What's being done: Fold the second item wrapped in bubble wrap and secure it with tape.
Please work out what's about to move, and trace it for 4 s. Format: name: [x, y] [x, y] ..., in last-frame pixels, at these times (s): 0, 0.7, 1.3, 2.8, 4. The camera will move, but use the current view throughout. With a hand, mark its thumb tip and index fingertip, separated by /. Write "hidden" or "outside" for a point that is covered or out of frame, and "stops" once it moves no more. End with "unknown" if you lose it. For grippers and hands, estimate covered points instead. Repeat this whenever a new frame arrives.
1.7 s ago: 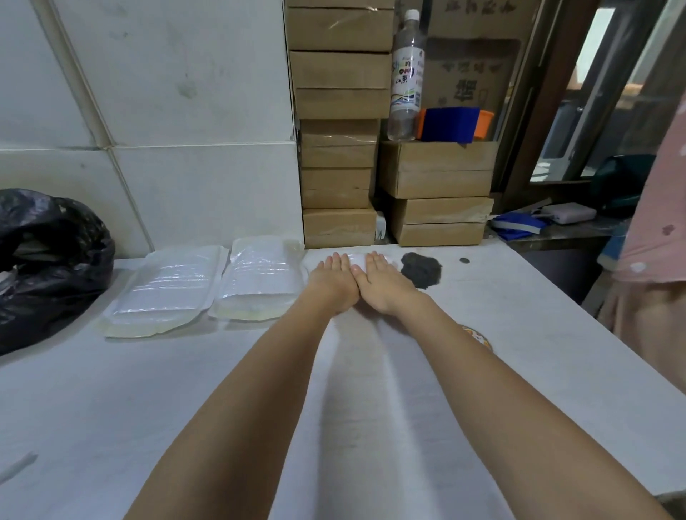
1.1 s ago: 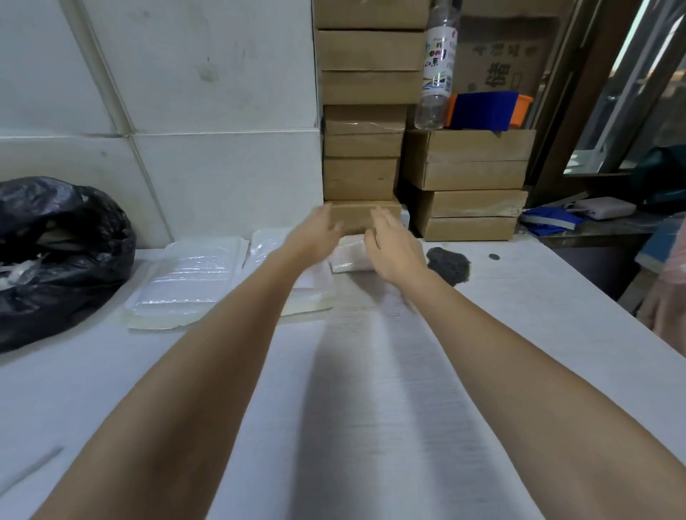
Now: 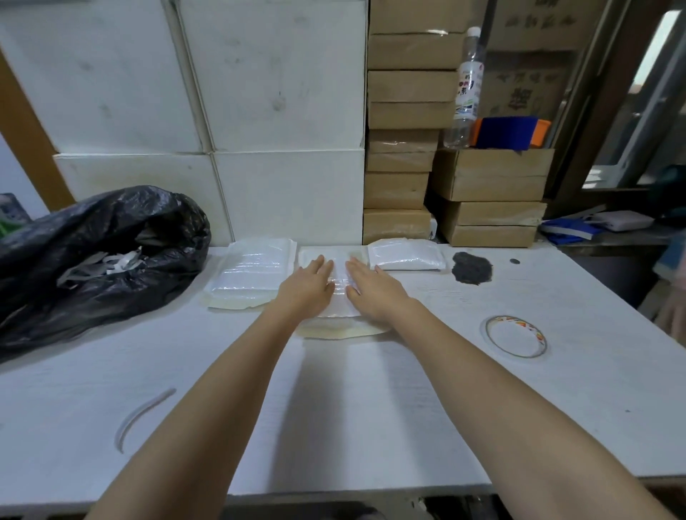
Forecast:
white item in bubble wrap: [339, 292] [381, 419] [376, 419] [345, 354] [371, 363]
left hand: [331, 280]/[328, 257] [366, 384]/[359, 337] [295, 424]/[327, 374] [337, 326]/[321, 350] [380, 397]/[358, 332]
right hand: [349, 285]/[349, 261] [403, 390]/[387, 344] [454, 429]/[413, 388] [348, 343]/[358, 301] [381, 382]/[369, 333]

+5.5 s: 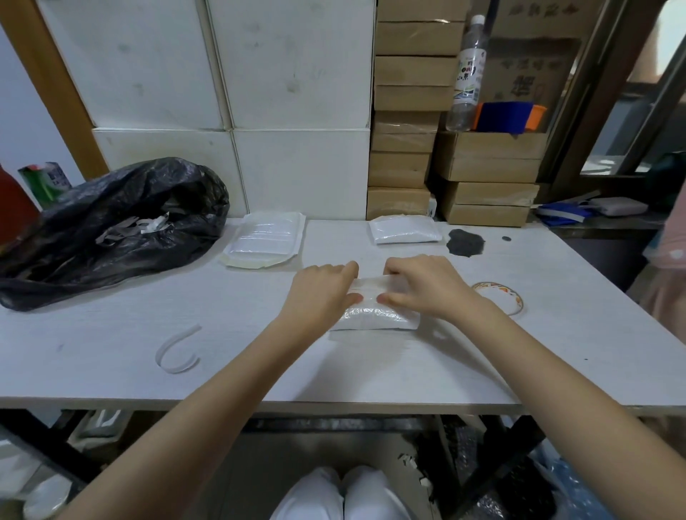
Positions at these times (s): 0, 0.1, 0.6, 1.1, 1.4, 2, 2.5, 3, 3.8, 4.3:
roll of double-sided tape: [497, 299] [497, 299] [497, 299] [497, 299] [497, 299] [484, 293] [390, 258] [381, 268] [370, 267] [376, 266]
left hand: [358, 296]/[345, 275] [351, 306]/[339, 301] [356, 343]/[348, 288] [334, 290]/[347, 288] [350, 311]/[356, 292] [361, 307]/[360, 294] [362, 302]/[369, 286] [364, 290]/[358, 262] [349, 280]/[339, 285] [349, 272]/[341, 279]
right hand: [375, 293]/[389, 277] [387, 290]/[390, 283] [404, 303]/[402, 273] [386, 310]/[381, 285] [406, 292]/[403, 277] [475, 303]/[483, 318] [381, 287]/[379, 284] [369, 293]/[366, 292] [369, 296]/[389, 239] [370, 304]/[393, 228]

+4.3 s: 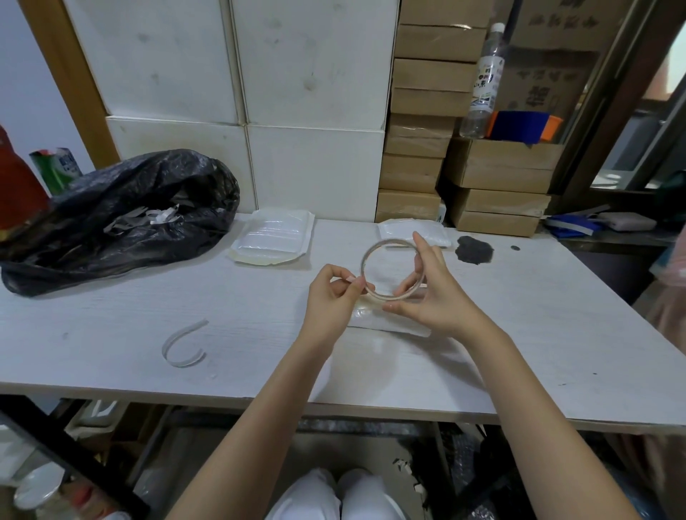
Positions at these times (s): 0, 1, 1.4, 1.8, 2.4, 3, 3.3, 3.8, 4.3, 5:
white item in bubble wrap: [381, 317] [381, 317] [381, 317] [357, 310] [352, 309] [359, 309] [362, 309] [378, 315] [389, 310] [396, 308]
roll of double-sided tape: [391, 269] [397, 283] [402, 287] [399, 286] [393, 286] [409, 283] [411, 288] [411, 278] [443, 271] [468, 293]
left hand: [361, 274]/[353, 281] [347, 277]/[350, 283] [341, 287]/[344, 298] [335, 288]/[336, 296] [333, 289]/[319, 287] [333, 295]/[347, 283] [338, 305]/[352, 296] [365, 306]/[367, 302] [366, 308]/[367, 298] [367, 307]/[368, 296]
right hand: [381, 307]/[407, 231] [359, 294]/[414, 266] [360, 292]/[418, 267] [360, 294]/[418, 267] [355, 297]/[410, 269] [374, 289]/[429, 256] [379, 293]/[438, 269] [374, 292]/[425, 258] [407, 281]/[463, 259] [431, 295]/[481, 280]

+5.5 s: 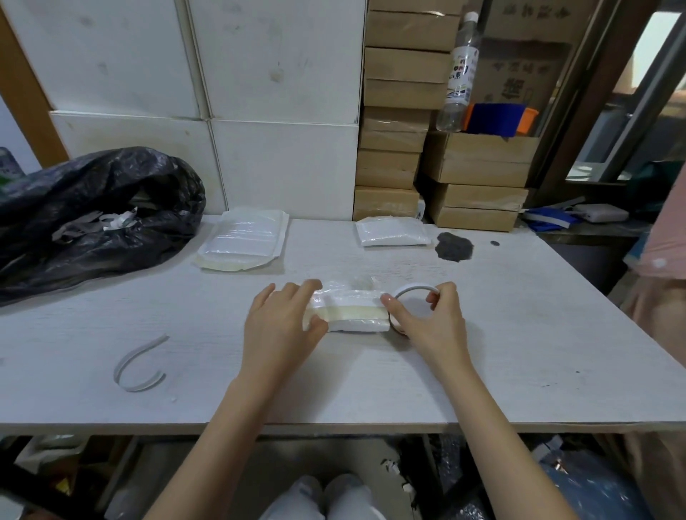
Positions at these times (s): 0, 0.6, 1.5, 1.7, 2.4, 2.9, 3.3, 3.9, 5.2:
white item in bubble wrap: [349, 310] [338, 314] [311, 313] [309, 313] [306, 313] [309, 312] [306, 311] [309, 313] [343, 312]
roll of double-sided tape: [416, 308] [423, 304] [417, 315] [415, 309] [425, 309] [418, 314] [420, 292] [424, 308] [443, 328]
left hand: [310, 319]/[315, 295] [365, 297]/[355, 277] [390, 319]/[388, 326] [384, 323]/[384, 328] [392, 308]/[386, 314] [388, 294]/[385, 294] [384, 297]/[385, 288] [393, 290]/[380, 286] [358, 270]/[360, 252]
right hand: [383, 297]/[426, 299] [395, 308]/[426, 314] [390, 320]/[387, 324] [390, 320]/[389, 325] [395, 315]/[394, 319] [392, 309]/[385, 314] [391, 310]/[388, 312] [412, 313]/[413, 270] [360, 299]/[363, 306]

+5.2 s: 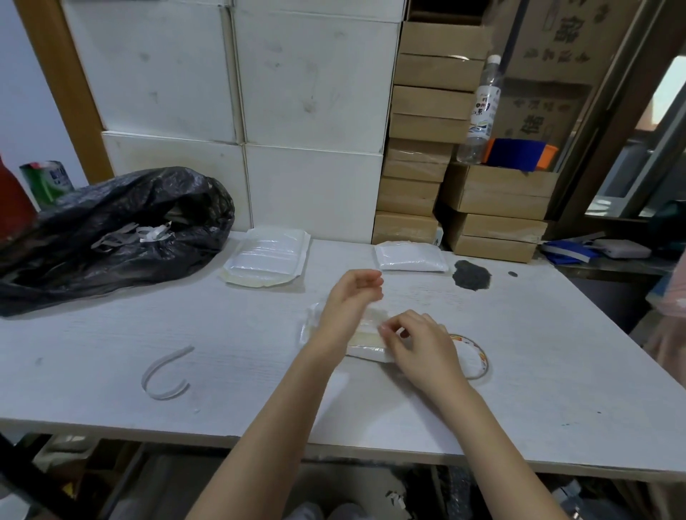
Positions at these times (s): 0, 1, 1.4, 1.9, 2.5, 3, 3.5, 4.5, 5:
white item in bubble wrap: [362, 335] [336, 340] [331, 341] [330, 345] stops
left hand: [379, 294]/[383, 277] [306, 330]/[304, 323] [303, 331]/[283, 332] [304, 333]/[288, 333] [305, 332]/[287, 334] [311, 328]/[310, 322] [304, 337]/[297, 334] [307, 328]/[301, 326] [303, 333]/[301, 328]
right hand: [380, 323]/[382, 329] [311, 318]/[304, 314] [311, 321]/[311, 325] [314, 324]/[318, 326] [313, 326]/[320, 325] [319, 329]/[321, 330] [310, 343]/[309, 338] [313, 324]/[320, 327] [309, 331]/[311, 334]

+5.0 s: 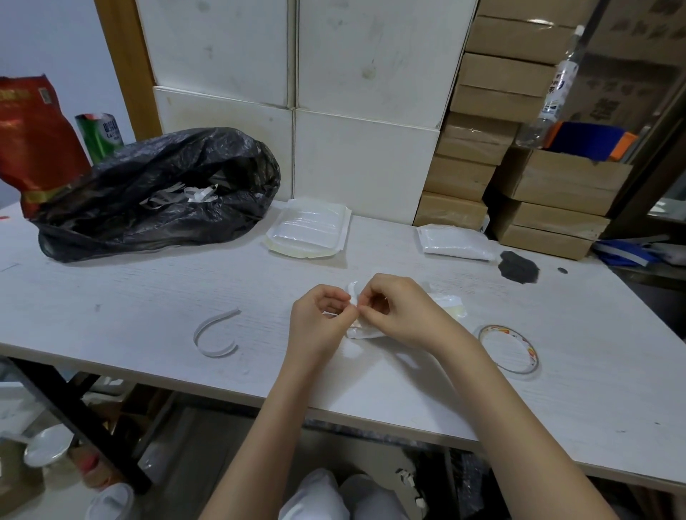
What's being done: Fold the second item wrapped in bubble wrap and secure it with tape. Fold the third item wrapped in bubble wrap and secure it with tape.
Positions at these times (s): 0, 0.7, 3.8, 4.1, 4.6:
white item in bubble wrap: [375, 326] [376, 324] [396, 316] [411, 313] [407, 311]
left hand: [351, 308]/[350, 302] [356, 301]/[351, 297] [356, 317]/[369, 301] [368, 313]/[375, 301] [370, 284]/[372, 280]
right hand: [359, 306]/[360, 309] [364, 304]/[367, 306] [332, 230]/[317, 232] [472, 324]/[461, 286] [444, 291]/[454, 310]

